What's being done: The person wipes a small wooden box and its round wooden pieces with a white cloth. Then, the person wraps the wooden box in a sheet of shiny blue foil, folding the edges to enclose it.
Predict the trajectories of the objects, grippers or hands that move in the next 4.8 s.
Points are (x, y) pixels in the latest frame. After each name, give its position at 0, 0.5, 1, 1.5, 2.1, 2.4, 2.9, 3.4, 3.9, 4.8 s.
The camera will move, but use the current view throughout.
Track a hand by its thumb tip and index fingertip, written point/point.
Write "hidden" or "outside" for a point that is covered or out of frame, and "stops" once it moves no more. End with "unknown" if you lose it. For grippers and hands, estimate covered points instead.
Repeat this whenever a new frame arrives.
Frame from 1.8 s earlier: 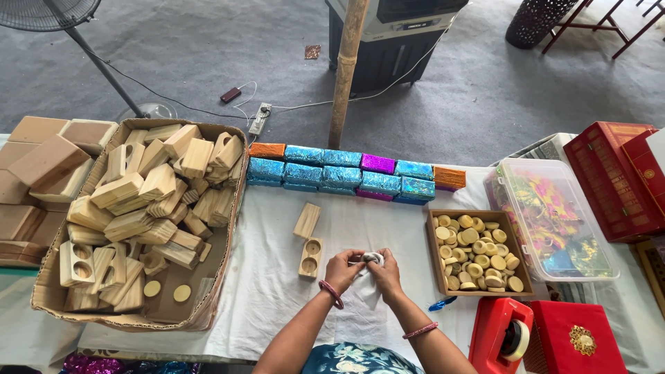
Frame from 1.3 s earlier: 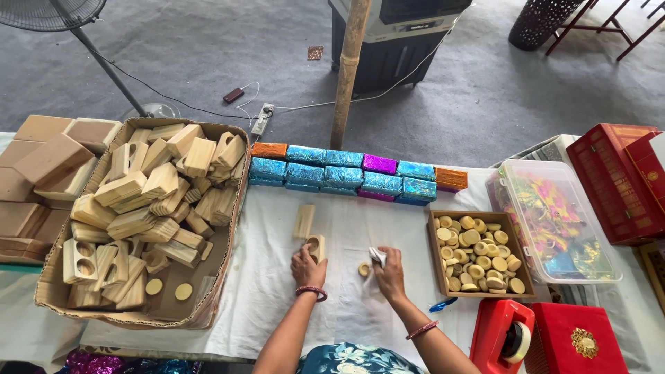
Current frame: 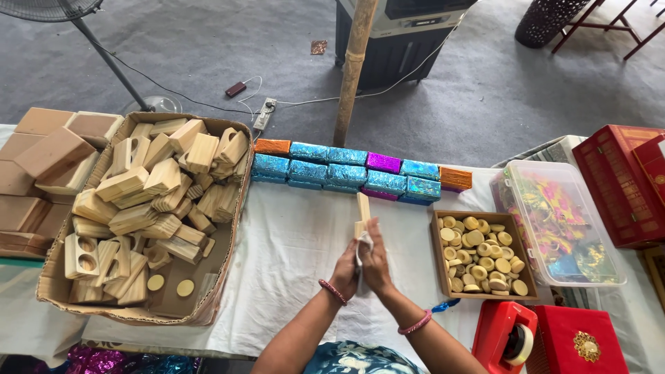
small wooden box with swivel lid: (361, 229) (360, 229) (359, 223) (365, 224) (347, 234) (350, 230) (363, 232) (364, 235) (371, 239) (370, 255)
white cloth: (364, 255) (356, 287) (361, 268) (369, 262) (361, 272) (357, 281) (366, 263) (365, 269) (374, 233) (370, 233)
left hand: (353, 239)/(366, 231) (347, 233)/(367, 237) (345, 234)/(363, 228) (363, 245)/(350, 230) (346, 233)/(351, 231) (343, 227)/(351, 223) (354, 230)/(368, 227) (356, 235)/(371, 236) (375, 255)/(373, 232) (377, 269)/(378, 244)
right hand: (361, 246)/(366, 224) (349, 276)/(345, 256) (357, 263)/(358, 239) (363, 249)/(373, 231) (354, 273)/(362, 251) (354, 275)/(363, 258) (364, 262)/(364, 251) (369, 269)/(363, 260) (369, 246)/(370, 222) (360, 257)/(369, 223)

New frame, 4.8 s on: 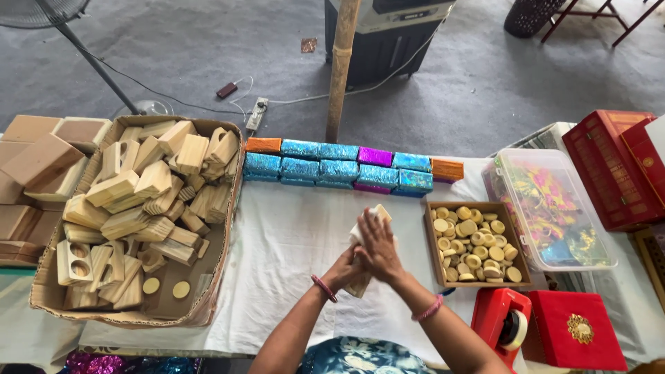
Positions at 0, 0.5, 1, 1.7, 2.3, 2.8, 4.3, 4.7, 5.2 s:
small wooden box with swivel lid: (364, 249) (330, 244) stops
white cloth: (363, 228) (382, 273) (362, 258) (372, 268) (356, 266) (376, 268) (366, 279) (382, 295) (382, 295)
round wooden piece: hidden (362, 259) (357, 247) (331, 243) (328, 248) stops
round wooden piece: hidden hidden hidden hidden (350, 252) (332, 265) stops
left hand: (371, 263)/(372, 238) (343, 254)/(323, 243) (352, 253)/(357, 246) (337, 255)/(332, 248) (347, 247)/(356, 246) (338, 273)/(332, 265) outside outside outside/(192, 371)
right hand: (353, 251)/(361, 218) (369, 274)/(372, 257) (360, 265)/(359, 249) (366, 268)/(360, 253) (357, 268)/(353, 255) (380, 266)/(377, 255) (363, 283)/(362, 256) (275, 337)/(267, 335) outside/(178, 372)

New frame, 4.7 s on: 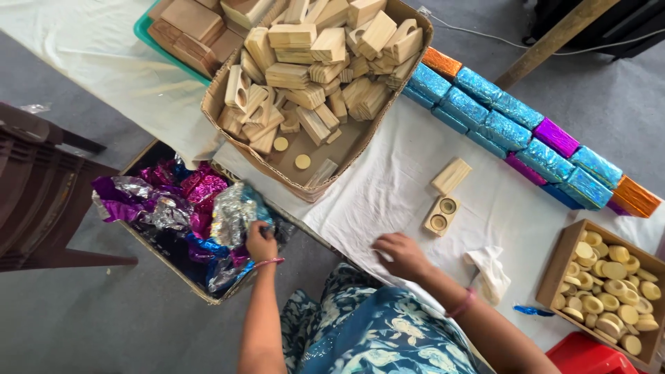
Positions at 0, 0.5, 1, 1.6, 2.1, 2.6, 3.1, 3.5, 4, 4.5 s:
small wooden box with swivel lid: (445, 205) (445, 205) (445, 205) (445, 205) (445, 205) (445, 205) (445, 205) (456, 216) (456, 222) (443, 223)
round wooden piece: (448, 206) (448, 206) (448, 206) (448, 206) (448, 206) (448, 206) (448, 206) (452, 214) (457, 225) hidden
shiny blue foil sheet with silver back: (239, 215) (258, 215) (249, 227) (329, 240) (429, 224) (424, 241) (438, 236) (399, 228) (403, 238) (400, 236)
left hand: (266, 231)/(265, 224) (289, 239)/(289, 234) (255, 225)/(230, 224) (253, 237)/(246, 239) (278, 233)/(262, 235) (309, 224)/(298, 225) (427, 230)/(433, 215) (403, 214)/(403, 215) (422, 224)/(422, 223) (404, 220)/(407, 225)
right hand: (377, 255)/(373, 249) (280, 241)/(280, 227) (276, 250)/(269, 237) (398, 256)/(388, 254) (505, 247)/(497, 243) (469, 250)/(479, 245) (480, 243)/(483, 230) (464, 217)/(460, 186) (458, 238)/(470, 188) (443, 224)/(473, 211)

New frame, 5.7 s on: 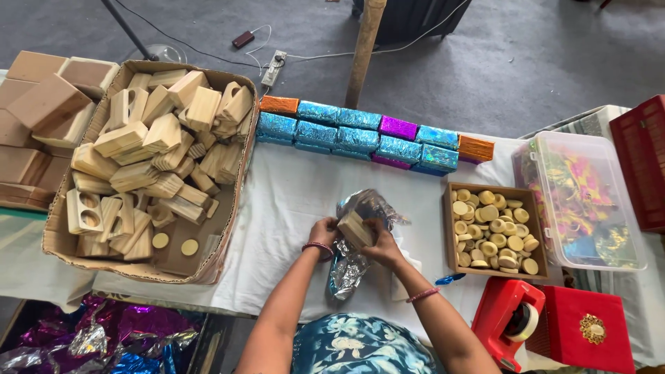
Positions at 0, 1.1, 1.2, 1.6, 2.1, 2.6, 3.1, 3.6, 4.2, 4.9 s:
shiny blue foil sheet with silver back: (356, 239) (348, 222) (347, 225) (348, 236) (353, 238) (353, 242) stops
left hand: (340, 230)/(340, 227) (350, 254)/(346, 230) (350, 275)/(348, 250) (321, 264)/(322, 261) (324, 268)/(325, 265) (340, 290)/(341, 270) (321, 273)/(320, 274) (348, 235)/(347, 223) (329, 216)/(322, 203) (339, 241)/(337, 230)
right hand: (362, 249)/(366, 221) (364, 260)/(365, 239) (358, 286)/(354, 253) (386, 270)/(391, 268) (382, 266)/(382, 265) (367, 291)/(361, 271) (384, 276)/(383, 274) (364, 235)/(364, 211) (361, 240)/(368, 221) (353, 249)/(360, 224)

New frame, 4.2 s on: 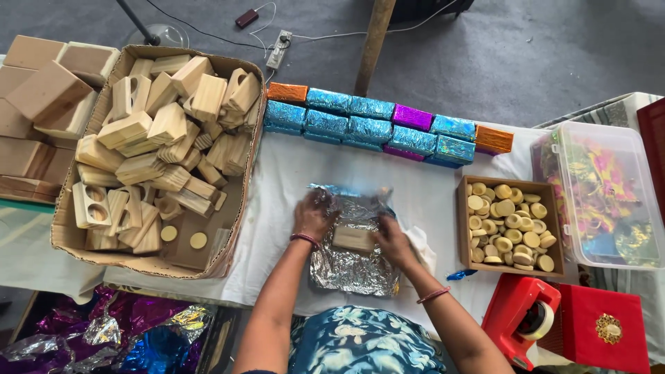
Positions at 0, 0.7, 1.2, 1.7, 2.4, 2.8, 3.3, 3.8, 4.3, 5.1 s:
shiny blue foil sheet with silver back: (353, 241) (358, 243) (355, 242) (358, 224) (363, 231) (363, 238) (361, 237) (357, 236) (356, 223) (355, 203)
left hand: (338, 212)/(330, 198) (348, 238)/(346, 226) (352, 243)/(351, 226) (354, 248)/(348, 222) (343, 230)/(341, 224) (339, 233)/(336, 226) (342, 233)/(340, 227) (334, 226)/(338, 222) (354, 235)/(348, 229) (354, 232)/(348, 232)
right hand: (370, 237)/(377, 217) (362, 246)/(369, 220) (360, 293)/(350, 267) (367, 219)/(366, 214) (383, 235)/(383, 228) (388, 234)/(384, 228) (387, 237)/(386, 234) (386, 233)/(387, 226) (359, 222)/(359, 213) (358, 245)/(356, 241)

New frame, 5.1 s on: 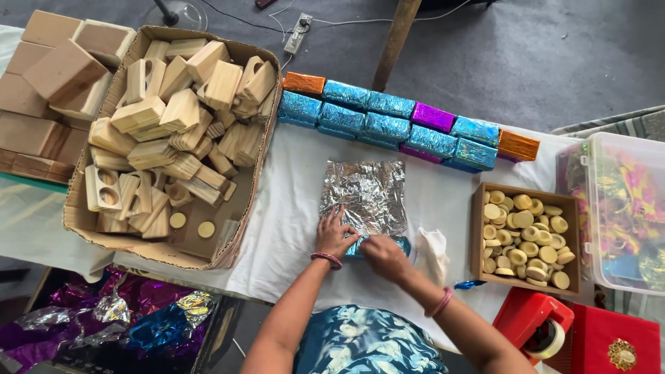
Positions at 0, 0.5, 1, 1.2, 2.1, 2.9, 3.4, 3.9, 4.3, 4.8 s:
shiny blue foil sheet with silver back: (364, 208) (362, 212) (363, 240) (361, 231) (367, 224) (358, 229) (365, 230) (364, 232) (369, 223) (366, 216)
left hand: (361, 237)/(355, 237) (356, 233)/(352, 233) (334, 241)/(329, 238) (345, 256)/(341, 251) (361, 268)/(364, 246) (365, 240)/(366, 222) (370, 250)/(367, 229) (363, 250)/(362, 233) (365, 234)/(364, 227) (366, 232)/(364, 228)
right hand: (365, 252)/(363, 248) (359, 263)/(357, 239) (360, 255)/(361, 239) (359, 257)/(359, 237) (381, 196)/(380, 199) (365, 251)/(358, 238) (367, 253)/(360, 241) (368, 245)/(364, 236) (381, 208)/(387, 192) (402, 208)/(410, 190)

